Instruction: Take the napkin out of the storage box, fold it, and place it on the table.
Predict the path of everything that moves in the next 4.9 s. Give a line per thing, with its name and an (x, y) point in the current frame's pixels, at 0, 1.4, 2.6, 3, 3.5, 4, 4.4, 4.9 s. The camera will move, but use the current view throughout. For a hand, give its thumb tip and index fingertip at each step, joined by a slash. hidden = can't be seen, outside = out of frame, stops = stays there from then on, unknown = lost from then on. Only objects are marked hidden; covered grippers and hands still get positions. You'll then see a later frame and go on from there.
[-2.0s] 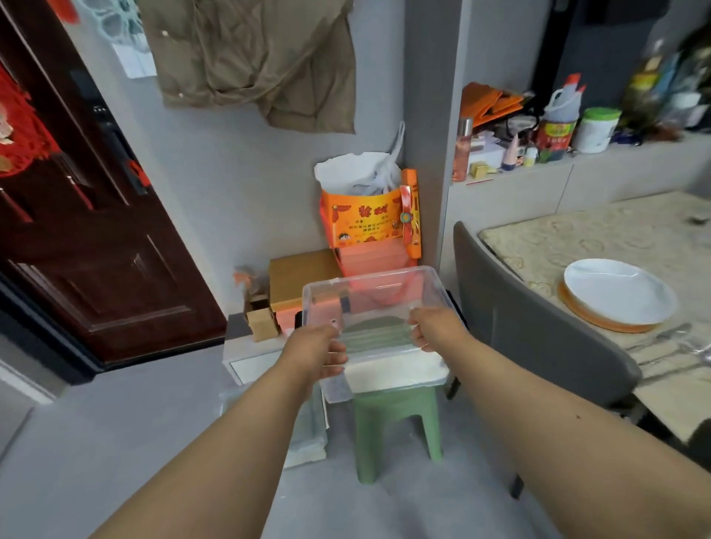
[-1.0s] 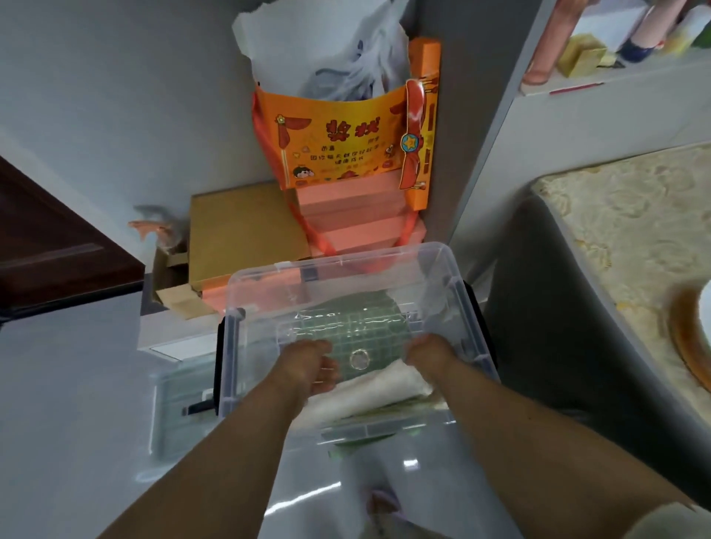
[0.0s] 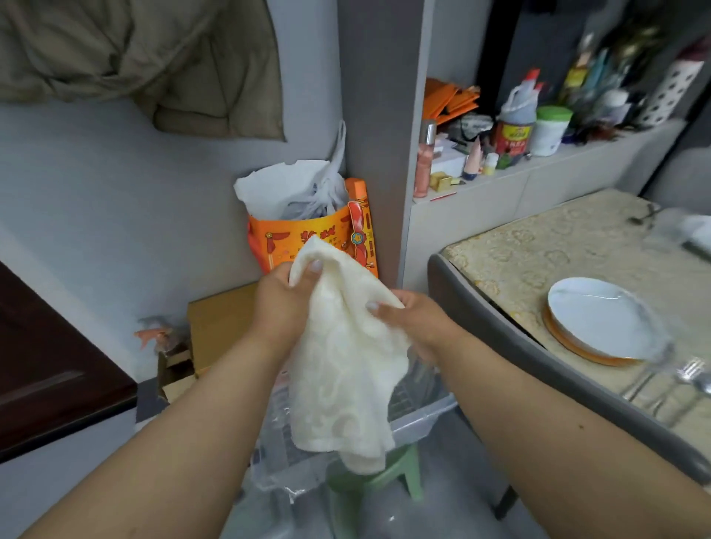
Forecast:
bunch of cream cloth napkins: (342, 356) outside hidden hidden outside outside outside outside
right hand: (365, 308)/(366, 308) outside unknown

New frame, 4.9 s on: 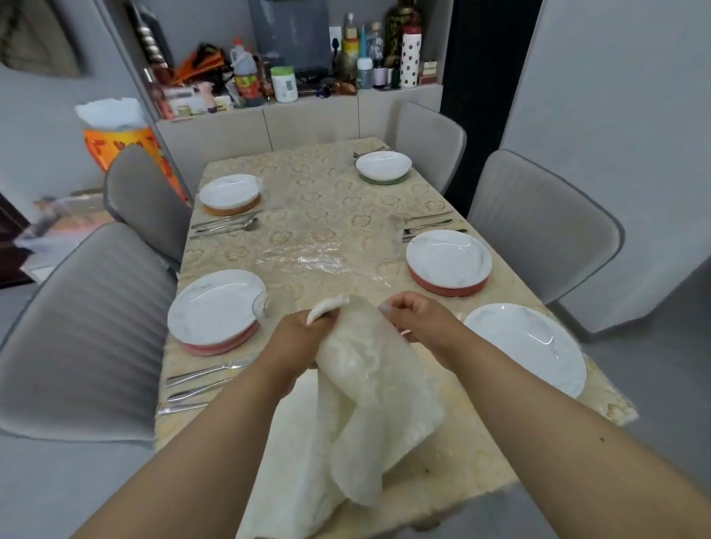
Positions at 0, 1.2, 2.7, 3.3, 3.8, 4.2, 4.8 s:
bunch of cream cloth napkins: (350, 406) (230, 508) (198, 510) (207, 469) outside (242, 504) (294, 291)
left hand: (336, 311)/(347, 322) (267, 403)/(268, 402) (247, 355)/(244, 363) (152, 315)/(169, 310) (287, 422)/(274, 372) (282, 408)/(278, 375) (315, 240)/(306, 230)
right hand: (375, 308)/(382, 314) (253, 448)/(259, 447) (334, 319)/(337, 337) (357, 317)/(362, 313) (279, 378)/(273, 379) (374, 326)/(371, 341) (416, 326)/(420, 340)

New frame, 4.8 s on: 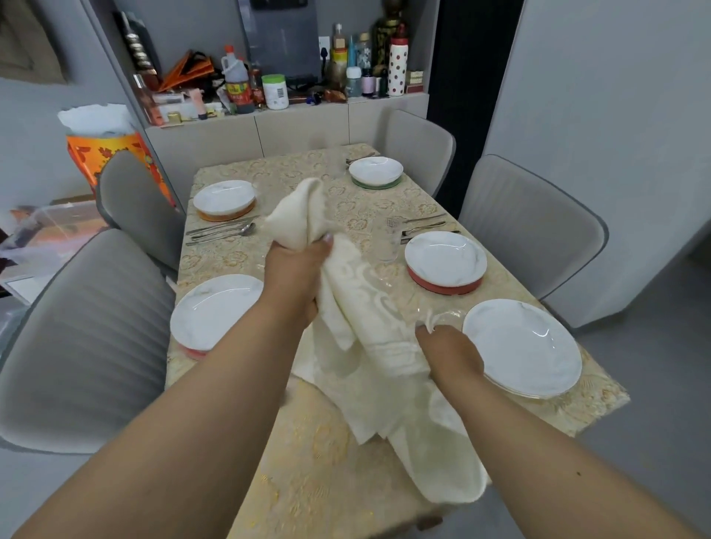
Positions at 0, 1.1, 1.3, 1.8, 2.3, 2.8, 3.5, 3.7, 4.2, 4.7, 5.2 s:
bunch of cream cloth napkins: (333, 283) (355, 287) (356, 300) stops
single cream cloth napkin: (428, 428) (400, 390) (402, 395) (405, 335) (366, 420) (351, 427) (349, 442) (354, 435) (348, 436) (315, 380) (360, 443)
left hand: (334, 239)/(323, 231) (349, 313)/(345, 303) (413, 335)/(416, 296) (358, 249)/(320, 255) (305, 331)/(269, 347) (244, 422)/(220, 415) (261, 485)/(235, 502) (274, 465)/(255, 440) (249, 459)/(227, 405) (146, 351)/(136, 314) outside/(237, 488)
right hand: (427, 321)/(430, 335) (409, 281)/(413, 306) (397, 298)/(400, 315) (410, 235)/(406, 236) (421, 306)/(433, 316) (436, 301)/(439, 307) (430, 396)/(442, 404) (421, 369)/(426, 376) (421, 351)/(407, 340) (491, 269)/(481, 251) (486, 408)/(482, 401)

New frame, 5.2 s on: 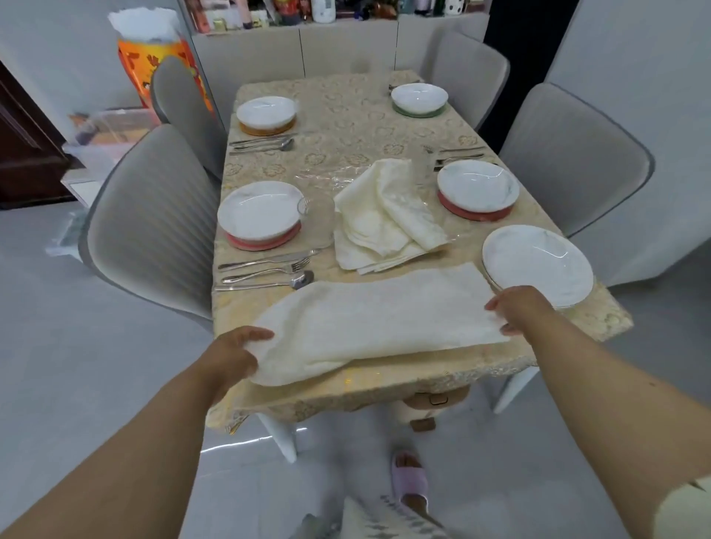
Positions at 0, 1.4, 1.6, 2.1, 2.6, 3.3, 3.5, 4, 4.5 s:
single cream cloth napkin: (375, 320) (376, 328) (374, 328) (370, 330) (379, 325) (371, 336) (372, 332) (369, 337) (391, 322)
left hand: (244, 374)/(273, 338) (284, 347)/(280, 332) (285, 295)/(285, 314) (281, 303)/(271, 302) (289, 355)/(262, 359) (249, 404)/(235, 368) (277, 379)/(241, 342) (346, 307)/(343, 289) (356, 275)/(348, 283)
right hand: (492, 310)/(490, 306) (443, 266)/(456, 275) (430, 275)/(432, 277) (437, 254)/(430, 251) (359, 327)/(368, 325) (408, 372)/(407, 371) (391, 352)/(410, 359) (382, 280)/(367, 273) (386, 264)/(392, 255)

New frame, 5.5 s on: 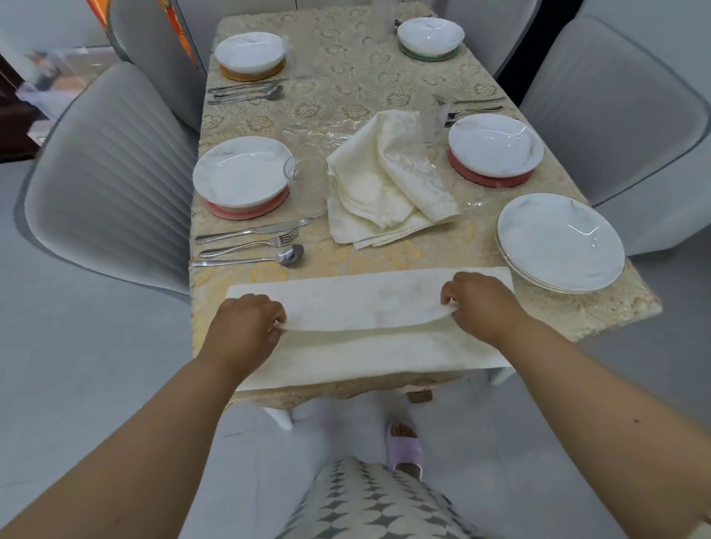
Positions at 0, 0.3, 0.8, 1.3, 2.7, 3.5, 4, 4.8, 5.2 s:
single cream cloth napkin: (367, 326) (367, 327) (365, 327) (365, 330) (369, 335) (372, 345) (371, 348) (353, 320) (357, 317)
left hand: (276, 335)/(278, 326) (260, 350)/(217, 338) (252, 349)/(214, 327) (245, 359)/(231, 352) (278, 358)/(278, 344) (268, 402)/(272, 404) (277, 337)/(268, 341) (277, 282)/(267, 288) (323, 292)/(310, 259)
right hand: (459, 308)/(443, 300) (474, 318)/(489, 307) (470, 318)/(511, 309) (509, 340)/(533, 331) (446, 339)/(442, 325) (470, 369)/(465, 373) (429, 311)/(431, 304) (404, 266)/(407, 266) (372, 285)/(374, 246)

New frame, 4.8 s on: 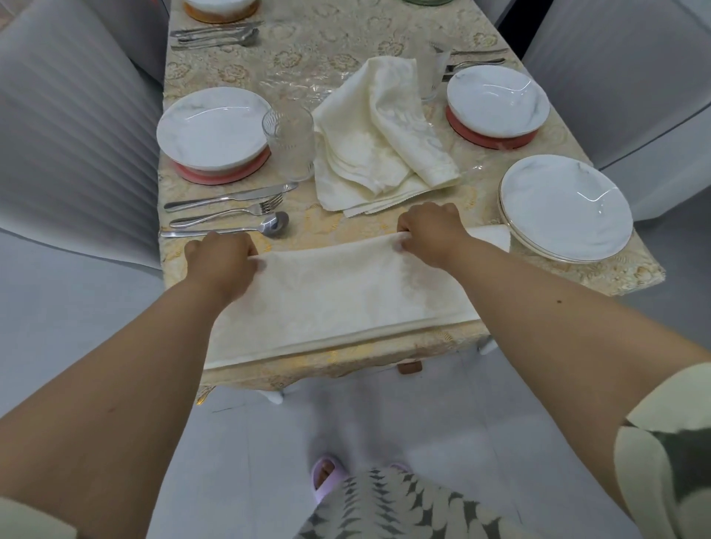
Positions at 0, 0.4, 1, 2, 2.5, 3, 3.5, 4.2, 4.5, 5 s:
single cream cloth napkin: (344, 295) (348, 292) (348, 292) (349, 295) (350, 297) (350, 297) (350, 297) (352, 297) (356, 295) (386, 282)
left hand: (259, 254)/(248, 261) (311, 265)/(295, 227) (363, 317)/(347, 268) (354, 331)/(366, 304) (365, 321)/(364, 280) (336, 293)/(320, 257) (257, 297)/(232, 265) (233, 285)/(217, 273) (240, 281)/(259, 281) (342, 223)/(344, 235)
right hand: (399, 235)/(403, 236) (365, 257)/(366, 213) (370, 309)/(372, 273) (435, 314)/(433, 315) (418, 296)/(408, 294) (380, 275)/(393, 239) (436, 261)/(466, 232) (294, 323)/(304, 274) (298, 309)/(303, 284) (361, 289)/(368, 286)

